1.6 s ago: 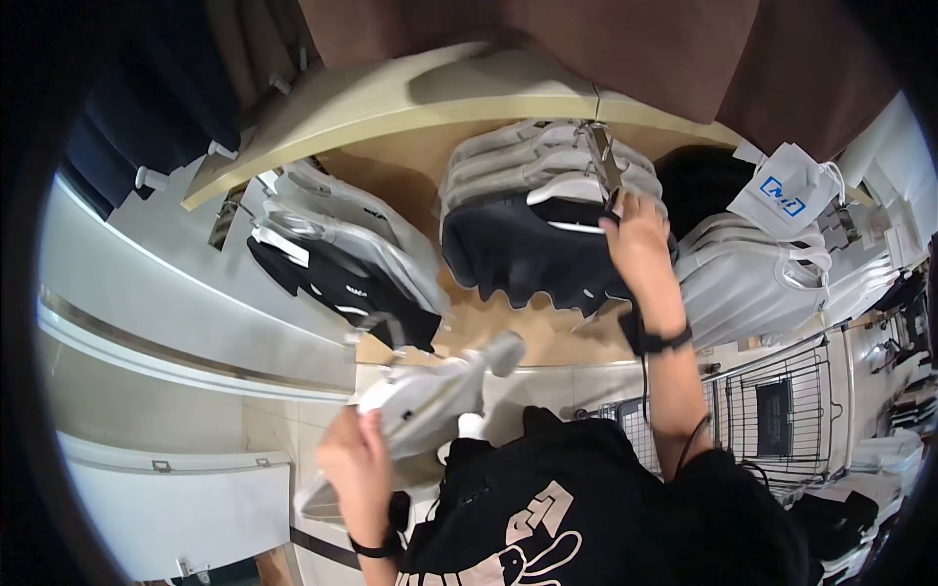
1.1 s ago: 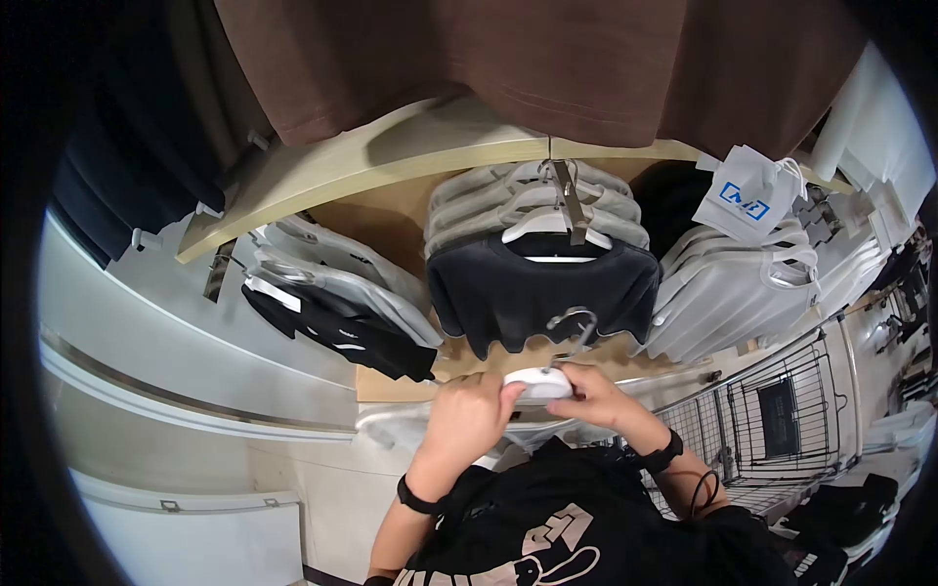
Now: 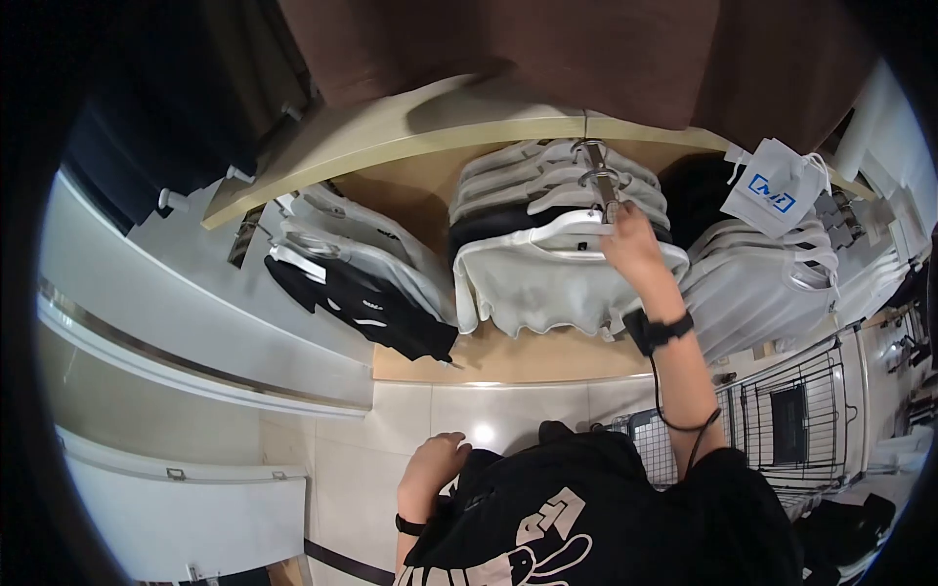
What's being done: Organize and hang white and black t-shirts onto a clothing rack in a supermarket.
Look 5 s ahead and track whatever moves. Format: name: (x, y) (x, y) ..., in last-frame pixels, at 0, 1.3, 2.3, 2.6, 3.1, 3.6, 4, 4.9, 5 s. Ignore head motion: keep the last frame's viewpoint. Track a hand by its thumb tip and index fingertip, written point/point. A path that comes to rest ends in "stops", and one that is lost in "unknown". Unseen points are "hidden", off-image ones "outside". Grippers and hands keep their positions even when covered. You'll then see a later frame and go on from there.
white t-shirt on hanger: (557, 281) (581, 285) (581, 285) (586, 288) (581, 313) (571, 344) (569, 340) (562, 341) (572, 314)
white t-shirt on hanger: (513, 199) (513, 199) (550, 195) stops
left hand: (465, 442)/(459, 439) (475, 225)/(459, 206) (517, 195)/(502, 179) (521, 292)/(507, 251) (501, 349)/(486, 338) (441, 358)/(436, 359) (427, 358)/(420, 356) (366, 371)/(369, 366) (379, 332)/(380, 326)
right hand: (605, 231)/(615, 207) (643, 177)/(653, 163) (626, 214)/(627, 195) (648, 271)/(650, 232) (656, 320)/(661, 312) (678, 342)/(694, 344) (688, 358)/(700, 352) (724, 348)/(722, 349) (714, 300)/(713, 297)

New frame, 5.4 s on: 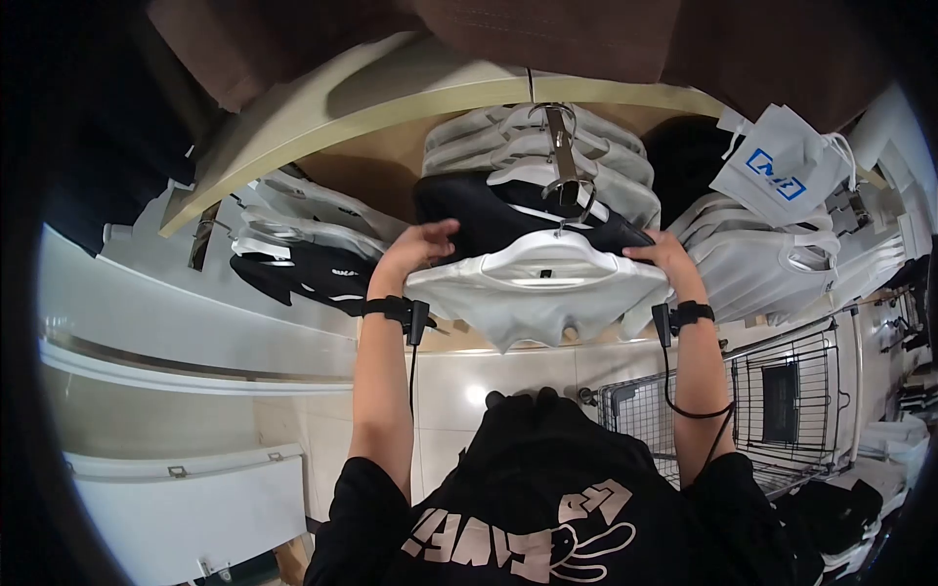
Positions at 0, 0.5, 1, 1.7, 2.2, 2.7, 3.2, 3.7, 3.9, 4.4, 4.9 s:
black t-shirt on hanger: (513, 217) (519, 214) (515, 236) (505, 231) stops
white t-shirt on hanger: (506, 164) (506, 164) (506, 164) (506, 164) (495, 188) (502, 200) (490, 197) stops
white t-shirt on hanger: (501, 145) (501, 145) (501, 145) (501, 145) (501, 145) (501, 145) (491, 158) (477, 177) (474, 178) (491, 177) (478, 165)
white t-shirt on hanger: (501, 127) (501, 127) (501, 127) (501, 127) (501, 127) (501, 127) hidden hidden hidden hidden (485, 147)
left hand: (448, 249)/(455, 223) (430, 228)/(434, 209) (418, 279)/(420, 265) (398, 223)/(388, 189) (421, 220)/(425, 204) (407, 240)/(409, 230) (445, 159)/(442, 129) (417, 202)/(420, 191) (414, 199)/(414, 186) (421, 213)/(419, 209) (442, 160)/(449, 134)
right hand: (625, 250)/(629, 240) (647, 280)/(640, 273) (681, 285)/(670, 283) (690, 230)/(686, 222) (655, 235)/(654, 233) (681, 259)/(674, 243) (642, 172)/(648, 155) (667, 219)/(663, 208) (673, 215)/(671, 210) (661, 203)/(657, 187) (625, 153)/(628, 144)

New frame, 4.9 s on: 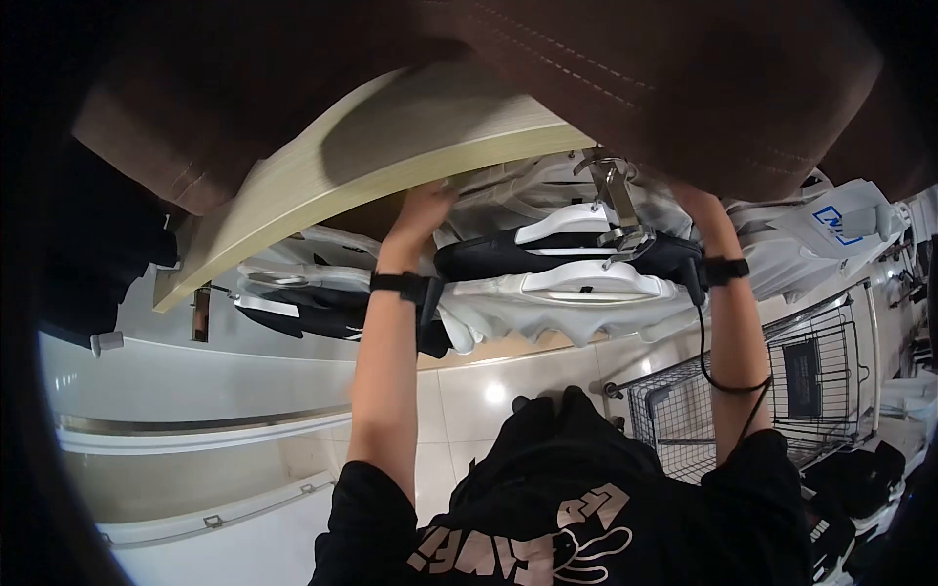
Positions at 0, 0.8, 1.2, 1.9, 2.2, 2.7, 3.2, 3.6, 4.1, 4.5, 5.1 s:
white t-shirt on hanger: (513, 195) (513, 195) (513, 195) (513, 195) (513, 195) (513, 195) (513, 195) (513, 195) (513, 195) (477, 199) (483, 191)
white t-shirt on hanger: (510, 176) (506, 179) (503, 185) (492, 186) (493, 188) (500, 185) (480, 178) stops
left hand: (452, 185)/(455, 155) (449, 142)/(448, 127) (444, 168)/(445, 153) (421, 221)/(425, 203) (413, 225)/(407, 218) (414, 261)/(407, 264) (413, 259)/(415, 266) (531, 329)/(528, 276) (486, 364)/(482, 324) (479, 381)/(468, 344) (466, 402)/(456, 369)
right hand: (649, 160)/(649, 149) (662, 130)/(670, 120) (686, 143)/(689, 130) (683, 180)/(679, 166) (685, 181)/(684, 168) (700, 246)/(707, 247) (697, 262)/(696, 262) (640, 127)/(642, 114) (586, 68)/(588, 59) (611, 142)/(604, 128) (587, 108)/(586, 90)

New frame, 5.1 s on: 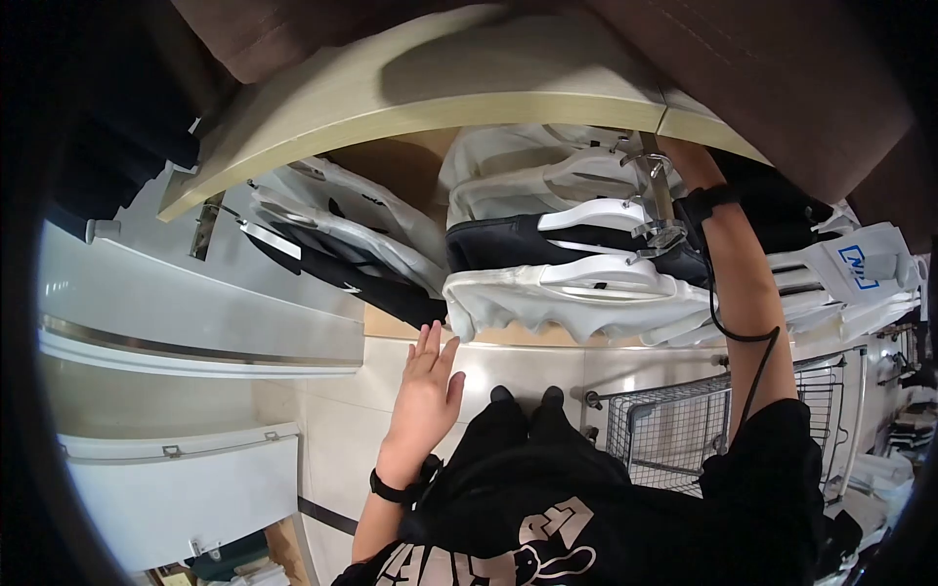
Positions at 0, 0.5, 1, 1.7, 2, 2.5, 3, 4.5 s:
white t-shirt on hanger: (583, 303) (583, 303) (583, 303) (583, 303) (583, 303) (568, 299) (554, 277) (572, 272)
black t-shirt on hanger: (535, 243) (535, 243) (535, 243) (541, 239) (543, 237) (515, 197) stops
metal shopping cart: (718, 432) (718, 432) (718, 432) (718, 432) (718, 432) (718, 432) (718, 432) (695, 484)
left hand: (458, 372)/(455, 336) (471, 374)/(471, 339) (464, 374)/(462, 340) (471, 383)/(468, 349) (480, 388)/(478, 355) unknown
right hand: (638, 112)/(640, 95) (628, 168)/(625, 153) (655, 161)/(667, 144) (648, 173)/(648, 157) (653, 162)/(648, 151) (639, 276)/(644, 252) (642, 238)/(646, 209) (615, 510)/(618, 509)

